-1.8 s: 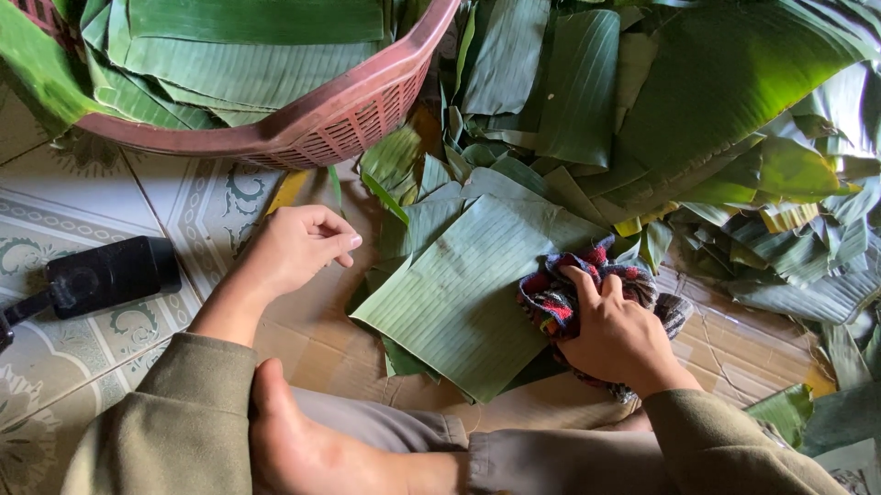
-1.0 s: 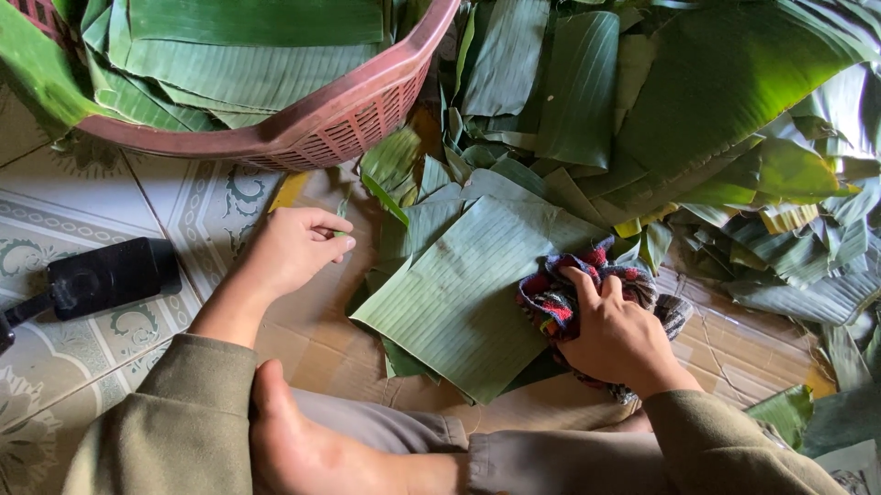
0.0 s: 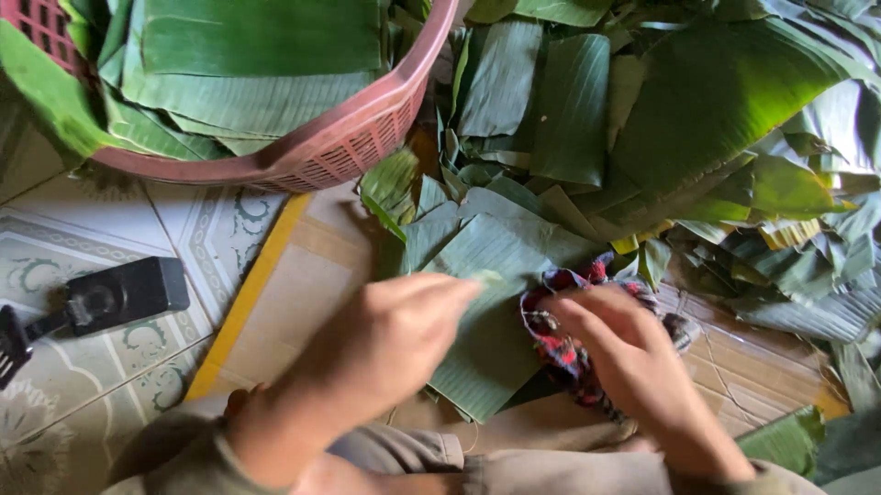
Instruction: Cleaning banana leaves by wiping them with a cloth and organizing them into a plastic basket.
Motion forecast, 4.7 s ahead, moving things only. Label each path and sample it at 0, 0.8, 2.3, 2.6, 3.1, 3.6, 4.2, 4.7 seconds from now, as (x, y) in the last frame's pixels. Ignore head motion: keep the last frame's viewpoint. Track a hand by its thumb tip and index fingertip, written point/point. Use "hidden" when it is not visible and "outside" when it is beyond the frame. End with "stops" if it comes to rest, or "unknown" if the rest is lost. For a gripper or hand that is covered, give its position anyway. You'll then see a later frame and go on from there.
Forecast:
thin green banana leaf strip: (482, 279) (537, 288) (547, 304) (544, 302) (541, 308) (553, 342) (487, 312) (514, 326)
left hand: (449, 305)/(474, 272) (492, 339)/(516, 273) (491, 329)/(484, 327) (507, 344)/(516, 321) (493, 321)/(488, 319) (498, 330)/(497, 324) (519, 332)/(520, 325) (506, 328)/(514, 323)
right hand: (558, 330)/(543, 304) (522, 329)/(516, 350) (526, 327)/(515, 331) (542, 324)/(530, 340) (550, 327)/(538, 336) (538, 327)/(527, 326) (543, 329)/(533, 332) (546, 331)/(539, 335)

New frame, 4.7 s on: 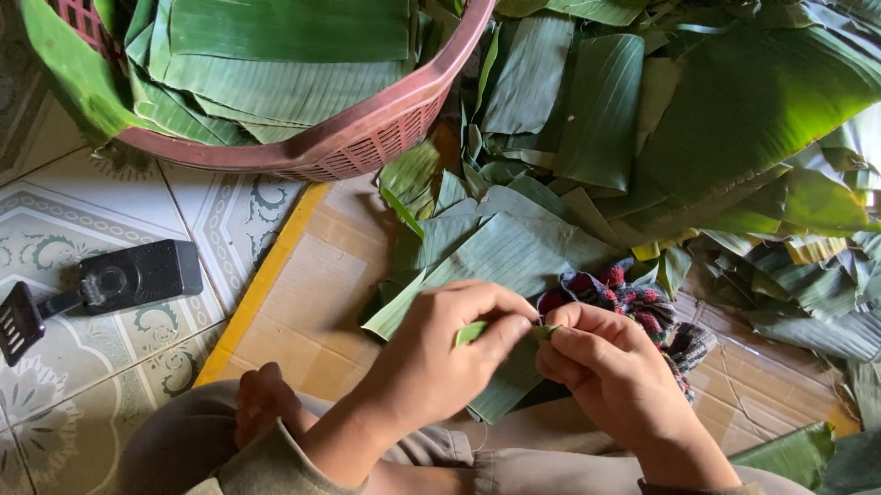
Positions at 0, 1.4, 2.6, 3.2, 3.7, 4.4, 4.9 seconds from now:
thin green banana leaf strip: (530, 330) (540, 285) (529, 324) (541, 320) (526, 322) stops
left hand: (524, 332)/(533, 327) (461, 475)/(462, 455) (513, 326)/(505, 334) (526, 326)/(531, 321) (512, 334)/(525, 317) (506, 327)/(518, 313) (520, 331)/(530, 315)
right hand: (562, 336)/(554, 339) (580, 306)/(574, 307) (550, 327)/(535, 336) (557, 325)/(545, 336) (537, 332)/(535, 328) (537, 334)/(536, 343) (557, 327)/(548, 335)

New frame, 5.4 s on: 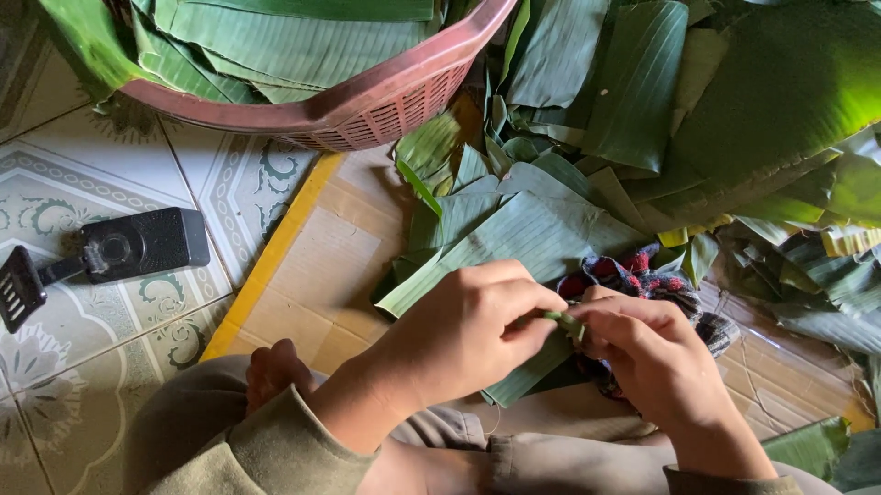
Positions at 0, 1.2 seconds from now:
thin green banana leaf strip: (566, 322) (478, 290)
left hand: (539, 326)/(556, 313) (439, 261)/(449, 263)
right hand: (601, 320)/(570, 327) (646, 301)/(635, 301)

